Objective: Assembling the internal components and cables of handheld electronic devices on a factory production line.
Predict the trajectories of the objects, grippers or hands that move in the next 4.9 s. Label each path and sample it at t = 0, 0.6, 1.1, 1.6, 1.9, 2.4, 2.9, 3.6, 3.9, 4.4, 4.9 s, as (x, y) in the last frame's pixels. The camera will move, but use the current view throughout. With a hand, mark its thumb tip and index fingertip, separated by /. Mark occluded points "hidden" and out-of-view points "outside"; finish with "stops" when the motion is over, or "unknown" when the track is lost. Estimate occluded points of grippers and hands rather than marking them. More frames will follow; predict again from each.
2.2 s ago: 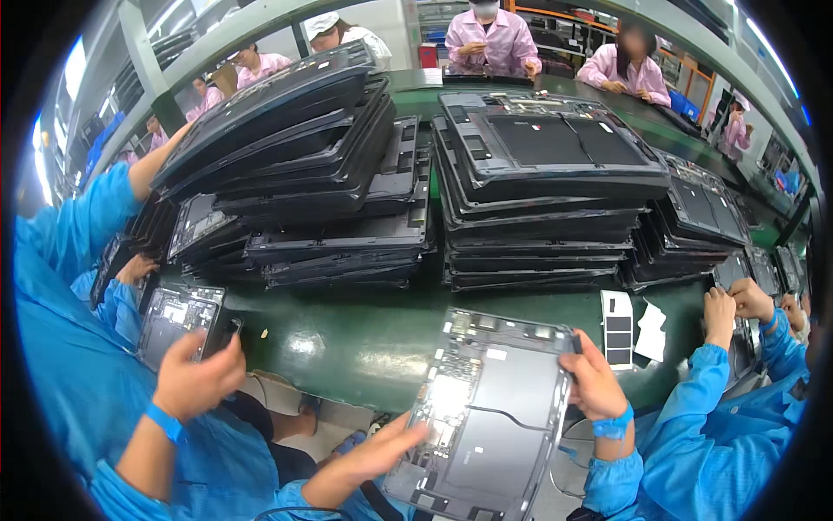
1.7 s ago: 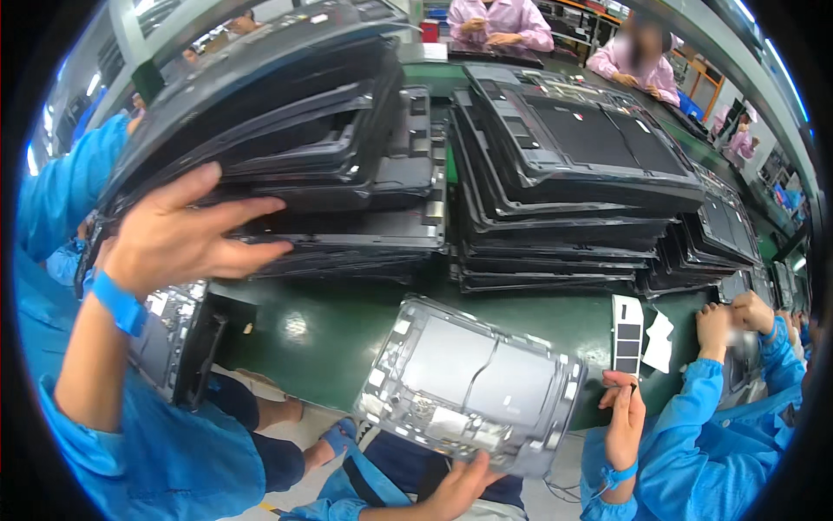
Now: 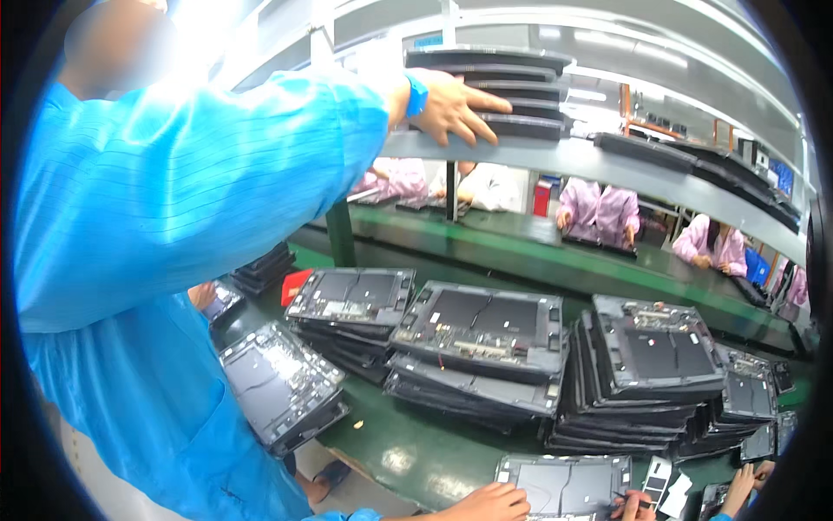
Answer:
open gray tablet chassis: (562, 490) (553, 458) (574, 470) (553, 495) (544, 503) stops
black tweezers: (634, 500) hidden hidden outside outside hidden hidden hidden hidden outside outside
left hand: (463, 226)/(476, 214) (439, 193)/(431, 191) (462, 514)/(455, 508) outside/(500, 514) outside/(503, 519) outside/(507, 520) outside outside/(507, 520) outside/(508, 520) outside/(514, 508) outside
right hand: (634, 496)/(623, 500) (712, 452)/(713, 454) (685, 448)/(684, 449) outside/(593, 520) outside outside outside outside outside outside outside

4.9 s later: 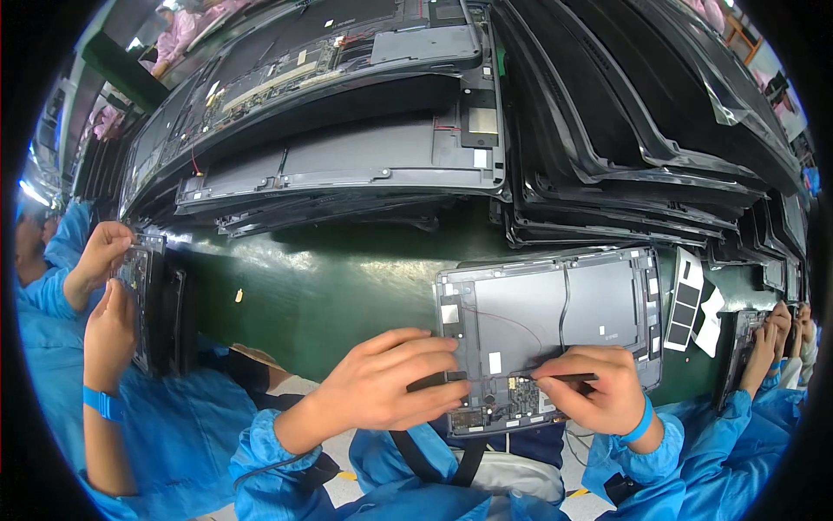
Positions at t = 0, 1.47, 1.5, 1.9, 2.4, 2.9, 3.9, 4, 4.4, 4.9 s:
black tweezers: (562, 378) (558, 390) (558, 388) (581, 380) (514, 330) (524, 315) (520, 298) (525, 298) (527, 327) (528, 359)
left hand: (451, 400)/(465, 386) (446, 408)/(461, 386) (445, 408)/(461, 387) (446, 397)/(461, 380) (432, 337)/(457, 319) (430, 330)/(463, 319) (418, 327)/(465, 316) (419, 327)/(466, 315) stops
right hand: (543, 387)/(538, 376) (538, 391)/(536, 380) (537, 391)/(536, 380) (557, 383)/(556, 373) (499, 334)/(497, 325) (506, 327)/(501, 315) (500, 316)/(496, 300) (502, 315)/(498, 301) (507, 324)/(505, 316) (508, 355)/(506, 341)

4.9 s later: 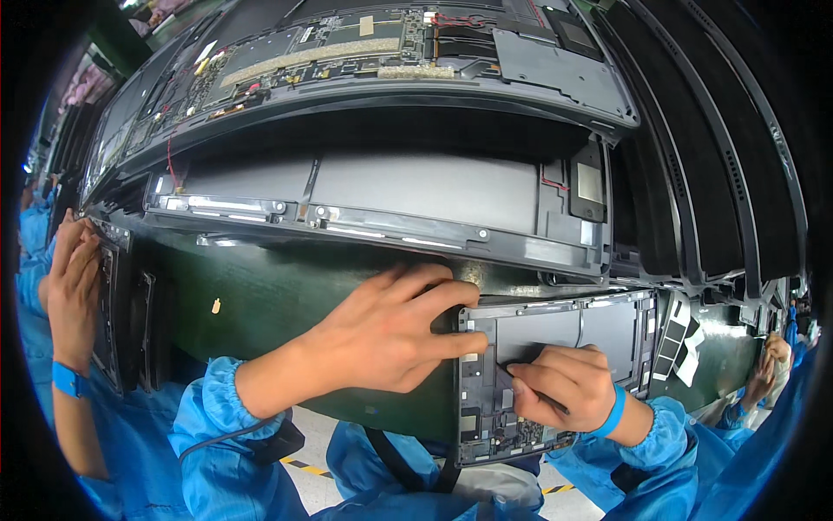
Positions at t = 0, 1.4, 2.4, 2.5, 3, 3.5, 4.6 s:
black tweezers: (536, 391) (540, 400) (539, 417) (541, 413) (569, 401) (577, 407) (538, 325)
left hand: (430, 347)/(478, 346) (465, 407)/(490, 385) (461, 417)/(495, 390) (459, 417)/(494, 391) (455, 424)/(496, 398) (450, 419)/(491, 393) (452, 380)/(472, 349)
right hand: (516, 384)/(516, 372) (515, 402)/(522, 400) (514, 414)/(517, 411) (519, 410)/(519, 408) (542, 401)/(547, 404) (553, 406)/(554, 404) (511, 338)/(517, 335)

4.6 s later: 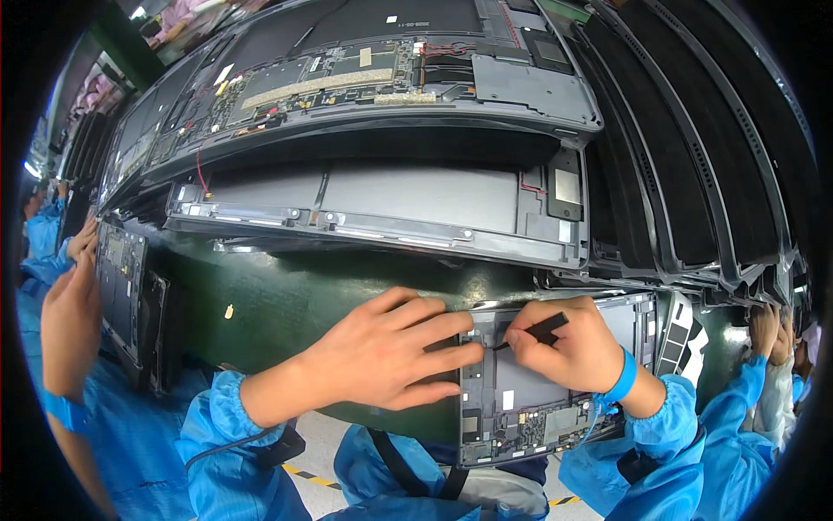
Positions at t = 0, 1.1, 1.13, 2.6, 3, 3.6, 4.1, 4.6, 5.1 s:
black tweezers: (536, 330) (535, 331) (536, 333) (533, 419) (539, 407) (530, 421) (540, 413) stops
left hand: (455, 385)/(474, 354) (456, 374)/(476, 350) (456, 374)/(476, 349) (465, 421)/(494, 387) stops
right hand: (510, 343)/(517, 340) (510, 345)/(520, 339) (510, 346)/(520, 340) (512, 415)/(517, 410) (514, 410)/(518, 405) (509, 420)/(513, 410) (515, 411)/(517, 403) (514, 421)/(509, 411) (510, 414)/(510, 407)

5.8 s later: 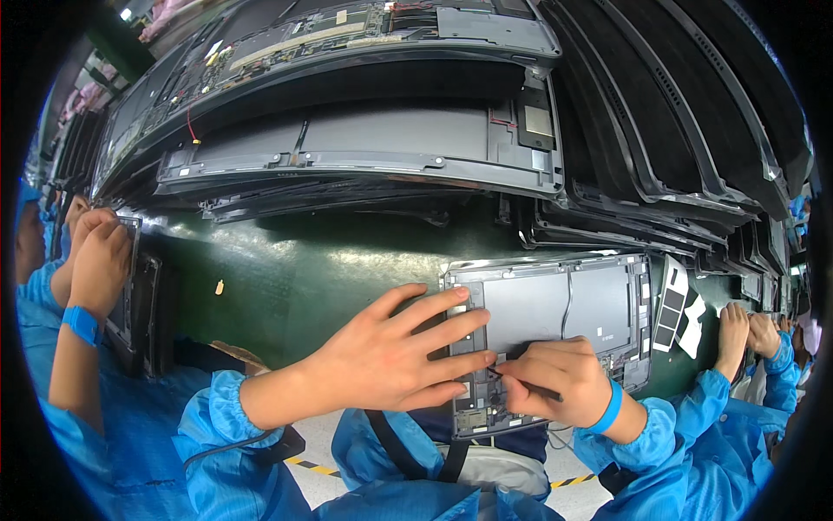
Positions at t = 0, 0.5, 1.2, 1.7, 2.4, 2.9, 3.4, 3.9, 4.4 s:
black tweezers: (528, 386) (533, 380) (534, 379) (529, 385) (560, 393) (570, 385) (567, 394) (561, 396) (681, 371)
left hand: (459, 390)/(487, 359) (458, 390)/(488, 359) (457, 392)/(487, 360) (457, 393)/(487, 362) (451, 407)/(483, 375) (446, 412)/(476, 382) (444, 409)/(474, 384) (445, 408)/(477, 382) (439, 356)/(470, 318)
right hand: (506, 383)/(506, 373) (507, 378)/(505, 370) (506, 379)/(504, 369) (503, 387)/(504, 372) (532, 390)/(531, 379) (542, 383)/(542, 375) (539, 387)/(542, 378) (535, 389)/(543, 382) (679, 358)/(661, 347)

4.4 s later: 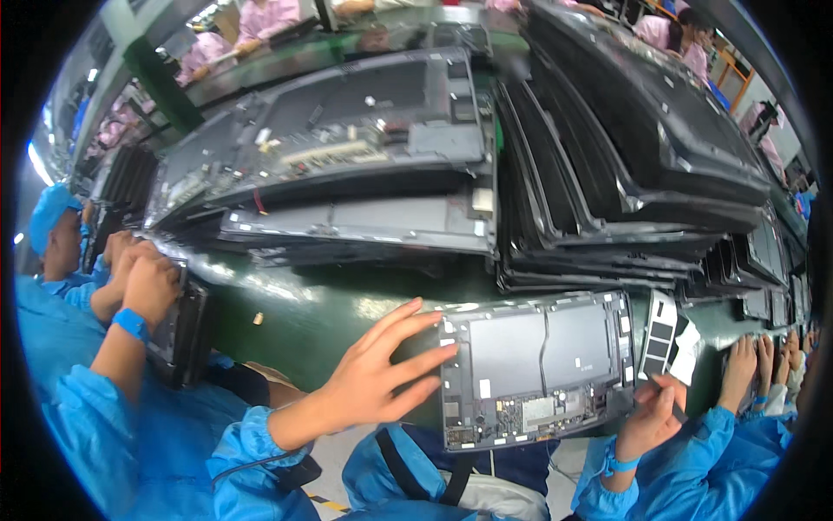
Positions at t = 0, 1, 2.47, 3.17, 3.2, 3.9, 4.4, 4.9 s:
open gray tablet chassis: (536, 370) (494, 406) (361, 122) stops
open gray tablet chassis: (664, 98) (664, 98) (672, 136) (547, 455) (534, 456) (552, 389) stops
black tweezers: (669, 401) (647, 391) hidden hidden hidden (646, 393) (583, 428) (555, 449)
left hand: (435, 385)/(459, 353) (402, 461)/(402, 411) (609, 64)/(538, 52) (333, 418)/(357, 369) (342, 418)/(364, 389) (477, 441)/(470, 404) (491, 431)/(498, 420) (498, 424)/(509, 416)
right hand: (665, 389)/(649, 381) (653, 402)/(645, 382) (677, 208)/(620, 227) (599, 472)/(571, 429) (589, 470)/(561, 430) (646, 384)/(623, 379) (565, 424)/(560, 413) (536, 446)/(535, 432)

